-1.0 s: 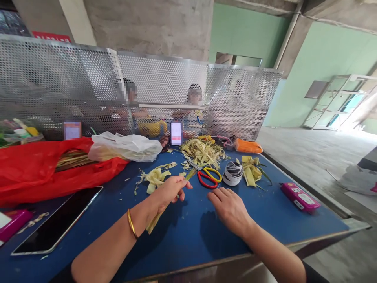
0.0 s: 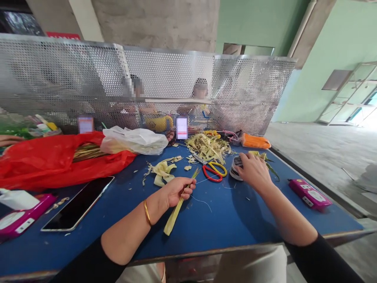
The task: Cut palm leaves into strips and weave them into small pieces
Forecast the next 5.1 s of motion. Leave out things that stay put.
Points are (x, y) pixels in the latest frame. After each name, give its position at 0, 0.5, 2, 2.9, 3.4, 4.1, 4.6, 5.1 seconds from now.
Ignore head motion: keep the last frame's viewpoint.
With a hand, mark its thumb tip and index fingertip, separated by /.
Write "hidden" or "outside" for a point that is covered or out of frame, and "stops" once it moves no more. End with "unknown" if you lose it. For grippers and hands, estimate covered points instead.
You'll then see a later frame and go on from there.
folded palm leaf strip bundle: (180, 204) (180, 204) (171, 195) (178, 179) (177, 181) (198, 177) (189, 156) (202, 171)
red and yellow handled scissors: (211, 169) hidden (226, 185) (218, 171) stops
left hand: (194, 182)/(194, 183) (193, 180)/(194, 182) (187, 169)/(186, 173) (193, 160)/(193, 165) (194, 165)/(194, 169) (195, 177)/(194, 186) (189, 158)/(190, 166) (196, 172)/(196, 182)

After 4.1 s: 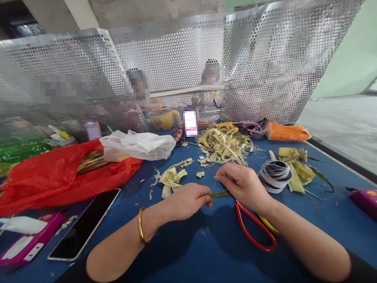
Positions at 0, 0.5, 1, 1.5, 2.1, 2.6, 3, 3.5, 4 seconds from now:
folded palm leaf strip bundle: (214, 196) (200, 167) (219, 190) (208, 176) (210, 182) (212, 175) (209, 175) (227, 204) (159, 198)
left hand: (210, 197)/(209, 208) (200, 171)/(202, 181) (211, 193)/(212, 206) (206, 178)/(203, 188) (203, 183)/(205, 191) (207, 178)/(209, 187) (203, 176)/(204, 181) (216, 200)/(216, 211) (204, 193)/(205, 202)
right hand: (218, 175)/(220, 181) (211, 184)/(214, 194) (213, 179)/(220, 187) (210, 188)/(211, 199) (209, 199)/(211, 211) (217, 172)/(221, 179) (209, 194)/(212, 206) (217, 176)/(222, 185) (205, 196)/(212, 206)

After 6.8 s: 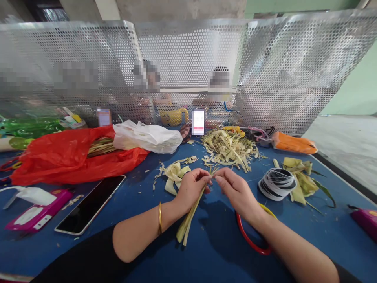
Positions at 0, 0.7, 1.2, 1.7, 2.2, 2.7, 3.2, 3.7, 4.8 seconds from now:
folded palm leaf strip bundle: (194, 208) (196, 212) (196, 216) (196, 221) (197, 226) (196, 226) (196, 224) (196, 224) (194, 215)
left hand: (212, 176)/(211, 178) (212, 179)/(210, 184) (212, 177)/(210, 182) (217, 186)/(214, 192) (219, 191)/(217, 196) (217, 185)/(215, 190) (215, 190)/(214, 188) (208, 185)/(210, 188) (211, 180)/(210, 183)
right hand: (216, 178)/(214, 182) (218, 177)/(218, 185) (216, 181)/(217, 190) (215, 179)/(218, 186) (215, 179)/(212, 182) (219, 185)/(217, 190) (218, 182)/(214, 183) (218, 188)/(211, 188) (217, 182)/(218, 188)

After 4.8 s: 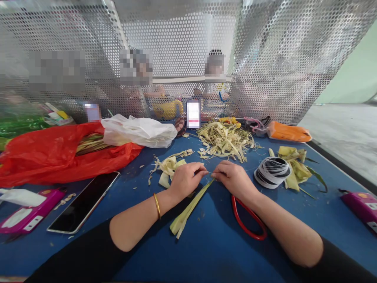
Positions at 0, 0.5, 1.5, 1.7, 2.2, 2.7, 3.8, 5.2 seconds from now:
left hand: (207, 172)/(206, 175) (193, 170)/(193, 175) (203, 166)/(199, 170) (202, 166)/(198, 170) (210, 173)/(207, 174) (213, 177)/(210, 180) (211, 179)/(210, 177) (207, 174)/(208, 176)
right hand: (213, 174)/(214, 180) (213, 171)/(220, 180) (213, 171)/(220, 180) (212, 173)/(219, 181) (212, 168)/(214, 177) (213, 170)/(207, 165) (212, 174)/(205, 172) (211, 178)/(205, 179)

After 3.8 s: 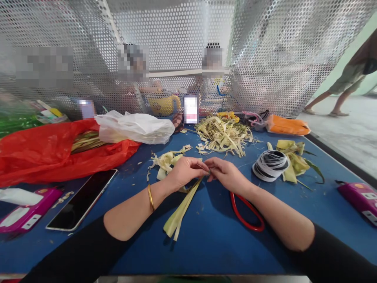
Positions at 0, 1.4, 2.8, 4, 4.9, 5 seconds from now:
folded palm leaf strip bundle: (186, 203) (186, 203) (186, 198) (196, 189) (184, 185) (183, 184)
left hand: (209, 174)/(208, 172) (205, 169)/(206, 171) (202, 159)/(199, 164) (216, 171)/(211, 172) (213, 166)/(199, 168) (211, 164)/(197, 166)
right hand: (210, 169)/(203, 167) (209, 173)/(203, 174) (207, 169)/(209, 173) (213, 158)/(213, 162) (205, 179)/(200, 182) (204, 181)/(199, 182)

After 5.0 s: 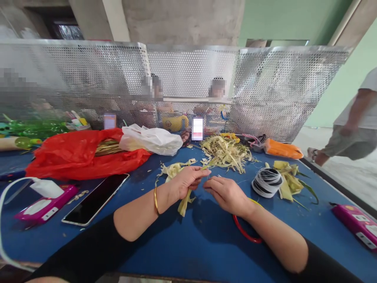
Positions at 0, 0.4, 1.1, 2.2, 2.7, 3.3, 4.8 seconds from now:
folded palm leaf strip bundle: (190, 189) (182, 169) (179, 163) (179, 158) (184, 163) (179, 167) (200, 193)
red and yellow handled scissors: (246, 220) (244, 211) (238, 197) (220, 187) (218, 193) (224, 185) (225, 188)
left hand: (215, 172)/(203, 174) (202, 162)/(196, 164) (194, 160)/(189, 162) (191, 157)/(187, 160) (193, 163)/(192, 166) (196, 160)/(192, 164) unknown
right hand: (209, 187)/(204, 189) (243, 204)/(235, 193) (244, 198)/(236, 185) (227, 167)/(206, 178) (222, 169)/(201, 184) (211, 177)/(214, 182) (211, 175)/(215, 186)

